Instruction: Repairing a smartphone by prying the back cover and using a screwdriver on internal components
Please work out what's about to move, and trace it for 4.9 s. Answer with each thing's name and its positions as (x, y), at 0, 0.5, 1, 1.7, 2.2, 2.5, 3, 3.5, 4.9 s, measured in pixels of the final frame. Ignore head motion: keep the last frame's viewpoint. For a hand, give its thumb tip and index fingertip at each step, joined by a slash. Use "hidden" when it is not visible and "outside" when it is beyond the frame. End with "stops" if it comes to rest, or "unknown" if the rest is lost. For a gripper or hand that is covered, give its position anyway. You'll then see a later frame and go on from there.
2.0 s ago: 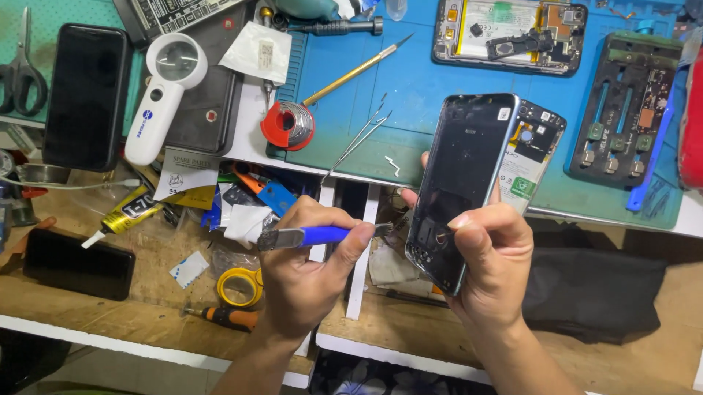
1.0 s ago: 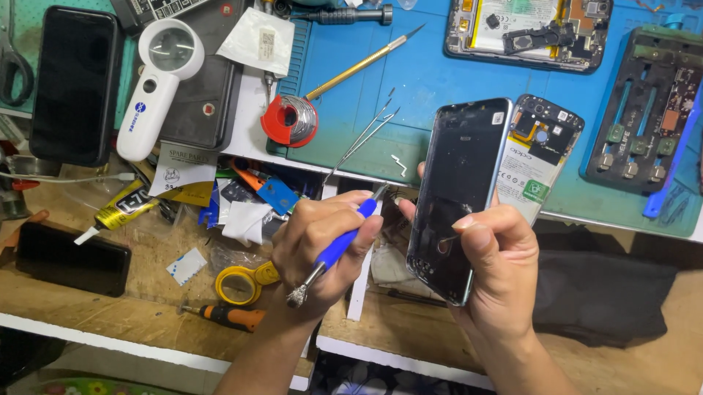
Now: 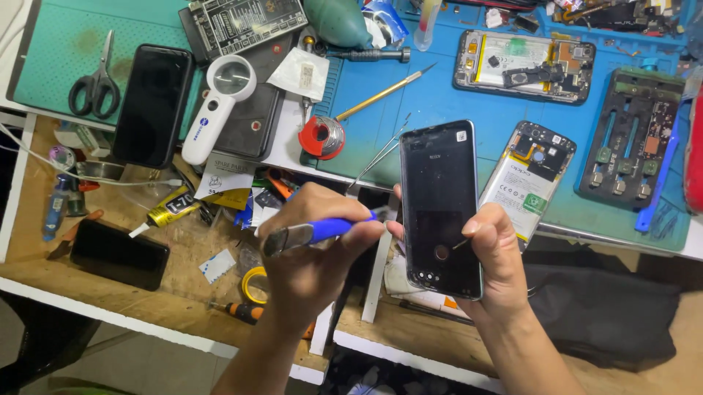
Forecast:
black phone back cover: (440, 208) (420, 237) (397, 237) (457, 202) (420, 197) (400, 272) (390, 259) (391, 265) (462, 311)
blue-handled pry tool: (325, 229) (322, 149) (261, 157) (323, 208) (299, 143) (331, 161) (313, 171) (314, 194) (427, 286)
tiny thin phone button strip: (461, 244) (456, 271) hidden hidden hidden hidden hidden hidden (471, 143)
left hand: (377, 223)/(368, 223) (343, 176)/(342, 154) (313, 183)/(271, 190) (366, 213)/(343, 230) (341, 155)/(312, 176) (366, 189)/(329, 195) (348, 191)/(314, 199) (349, 207)/(314, 220) (454, 289)/(452, 262)
right hand: (486, 235)/(472, 239) (470, 250)/(458, 259) (565, 239)/(544, 246) (487, 297)/(532, 304) (588, 224)/(563, 235) (465, 257)/(460, 273) (491, 188)/(480, 192) (452, 133)/(451, 127) (489, 226)/(406, 211)

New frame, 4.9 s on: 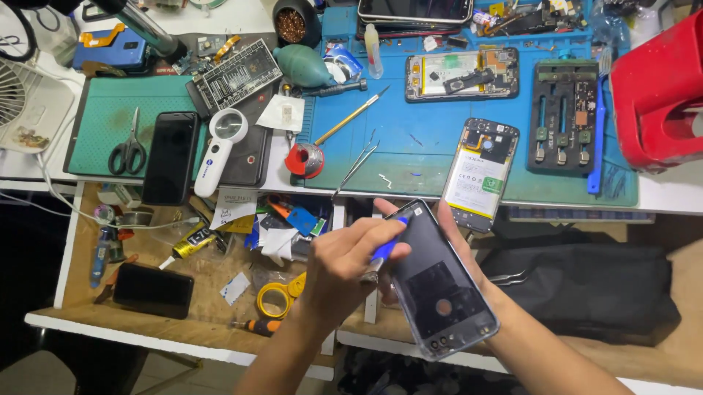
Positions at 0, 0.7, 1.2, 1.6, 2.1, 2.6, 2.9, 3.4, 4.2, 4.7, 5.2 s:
black phone back cover: (437, 281) (436, 273) (440, 275) (441, 271) (444, 280) (436, 280) (441, 283) (442, 280) (431, 271) (437, 274) (424, 265)
blue-handled pry tool: (384, 249) (372, 244) (360, 243) (376, 243) (388, 245) (398, 238) (396, 243) (397, 241) (366, 237) (388, 251) (381, 242)
left hand: (406, 248)/(401, 227) (389, 237)/(391, 229) (382, 235)/(381, 229) (393, 235)/(392, 228) (409, 246)/(411, 226) (414, 234)/(415, 220) (406, 243)/(418, 226) (414, 239)/(415, 226) (388, 228)/(378, 217) (407, 236)/(391, 234) (402, 235)/(396, 218)
right hand: (445, 203)/(380, 204) (449, 204)/(386, 205) (455, 199)/(381, 203) (459, 200)/(393, 200) (448, 203)/(380, 213) (456, 200)/(393, 212) (441, 206)/(386, 221) (448, 214)/(388, 223) (462, 204)/(391, 192) (462, 201)/(396, 193) (453, 245)/(433, 178)

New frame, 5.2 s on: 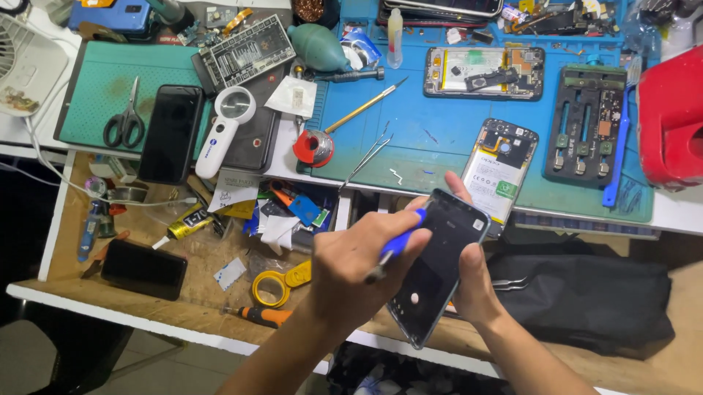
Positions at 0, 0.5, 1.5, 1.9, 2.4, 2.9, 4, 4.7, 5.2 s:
black phone back cover: (437, 267) (451, 264) (471, 285) (448, 306) (460, 237) (443, 249) (426, 269) (424, 271) (459, 268)
blue-handled pry tool: (400, 241) (388, 263) (394, 233) (388, 218) (347, 237) (392, 266) (387, 244) (381, 242) (370, 247)
left hand: (423, 236)/(418, 218) (413, 259)/(407, 242) (415, 233)/(381, 228) (395, 243)/(396, 248) (385, 241)/(361, 264) (418, 268)/(411, 246) (410, 239)/(407, 219) (401, 230)/(400, 216) (393, 235)/(393, 230)
right hand: (474, 250)/(450, 176) (518, 219)/(448, 175) (462, 200)/(386, 202) (428, 221)/(355, 283) (500, 246)/(446, 173) (469, 261)/(425, 191) (467, 251)/(388, 245) (463, 250)/(387, 245) (493, 208)/(393, 237)

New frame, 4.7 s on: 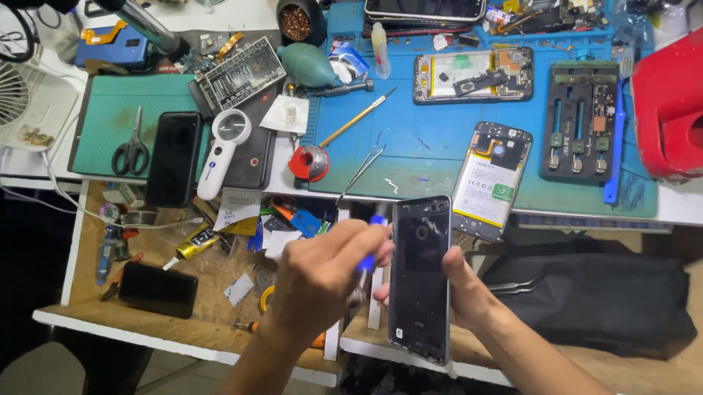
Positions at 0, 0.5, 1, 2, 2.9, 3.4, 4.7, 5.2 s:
black phone back cover: (421, 280) (456, 275) (464, 291) (457, 246) (518, 320) (510, 319) (504, 317) (504, 316)
blue-handled pry tool: (369, 256) (356, 264) (379, 255) (320, 264) (438, 307) (431, 296) (398, 286) (415, 306)
left hand: (389, 243)/(387, 230) (378, 249)/(379, 244) (414, 251)/(414, 241) (346, 266)/(349, 256) (450, 307)/(431, 299) (452, 285)/(433, 280) (431, 271)/(422, 260) (445, 297)/(430, 283)
right hand: (456, 258)/(384, 255) (487, 212)/(389, 247) (477, 221)/(393, 266) (498, 229)/(420, 187) (526, 351)/(560, 274) (509, 349)/(541, 264) (498, 351)/(474, 258) (495, 346)/(473, 257)

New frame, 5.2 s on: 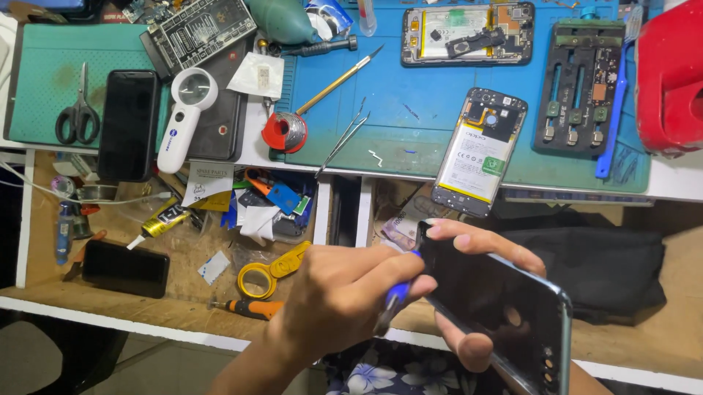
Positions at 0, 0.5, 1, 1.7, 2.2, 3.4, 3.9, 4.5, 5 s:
black phone back cover: (494, 307) (498, 306) (516, 276) (494, 236) (438, 234) (412, 241) (426, 234) (430, 235) (459, 223)
blue-handled pry tool: (399, 292) (390, 280) (365, 125) (350, 107) stops
teal rubber air blower: (279, 16) (279, 16) (279, 16) (279, 16) (279, 16) (360, 192) (369, 210) (365, 217) (378, 262)
left hand: (432, 286)/(415, 270) (422, 269)/(409, 257) (385, 146)/(346, 145) (188, 256)/(204, 261) (257, 134)/(289, 113) (289, 148)/(335, 181) (298, 172)/(348, 198) (308, 196)/(362, 201) (327, 235)/(371, 250)
right hand: (485, 343)/(463, 241) (497, 353)/(524, 249) (529, 310)/(545, 204) (529, 252)/(519, 168) (487, 207)/(405, 172) (459, 216)/(375, 227) (474, 206)/(387, 177) (487, 211)/(408, 170) (523, 221)/(437, 153)

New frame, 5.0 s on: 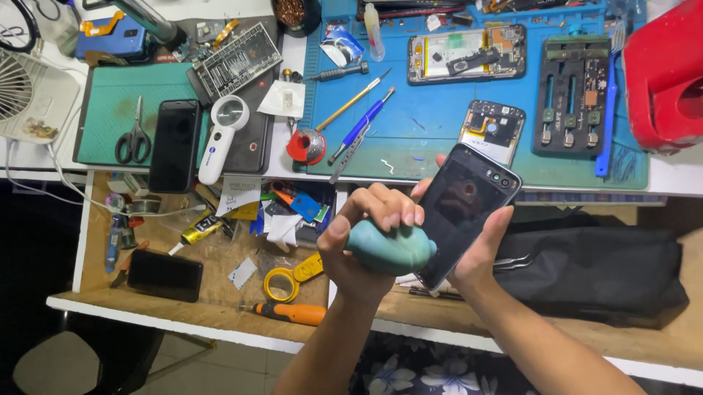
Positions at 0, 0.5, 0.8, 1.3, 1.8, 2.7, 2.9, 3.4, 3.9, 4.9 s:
black phone back cover: (461, 216) (478, 214) (484, 219) (482, 225) (562, 188) (494, 192) (478, 200) (459, 209) (458, 209) (450, 213)
teal rubber air blower: (388, 247) (290, 264) (266, 258) stops
tiny thin phone button strip: (417, 123) (417, 123) (417, 123) (417, 123) (417, 123) hidden hidden hidden (454, 166) hidden
left hand: (342, 222)/(380, 235) (289, 239)/(299, 255) (436, 334)/(443, 268) (401, 275)/(386, 293) (363, 197)/(373, 179) (411, 114)/(407, 115) (426, 153)/(429, 139) (445, 175)/(449, 170) (451, 178)/(454, 170) (444, 177)/(444, 172)
right hand: (517, 211)/(439, 156) (535, 229)/(467, 157) (534, 249)/(482, 165) (535, 254)/(480, 166) (633, 217)/(581, 128) (563, 188)/(491, 136) (532, 200)/(478, 146) (477, 240)/(465, 154) (456, 250)/(462, 157) (461, 238)/(448, 157)

